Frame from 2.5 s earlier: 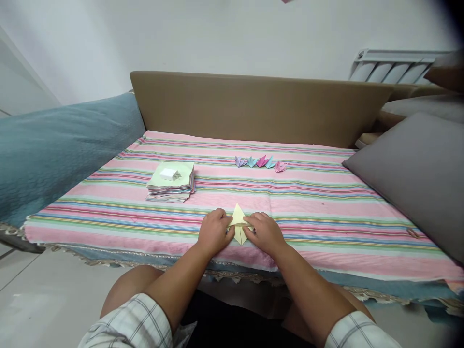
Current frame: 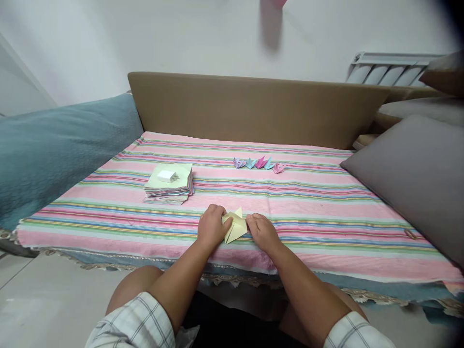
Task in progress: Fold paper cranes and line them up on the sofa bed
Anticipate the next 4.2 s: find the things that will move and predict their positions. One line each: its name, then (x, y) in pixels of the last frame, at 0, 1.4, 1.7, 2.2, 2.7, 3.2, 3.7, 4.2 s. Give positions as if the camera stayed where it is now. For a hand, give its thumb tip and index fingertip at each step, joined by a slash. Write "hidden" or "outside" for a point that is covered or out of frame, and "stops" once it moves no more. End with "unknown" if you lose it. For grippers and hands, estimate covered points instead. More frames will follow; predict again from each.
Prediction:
left hand: (228, 218)/(226, 216) (223, 221)/(224, 225) (223, 222)/(225, 227) (223, 223)/(227, 225) (223, 223)/(226, 224) (226, 222)/(229, 225) (222, 217)/(225, 207) (228, 215)/(229, 212)
right hand: (248, 215)/(246, 229) (238, 228)/(232, 222) stops

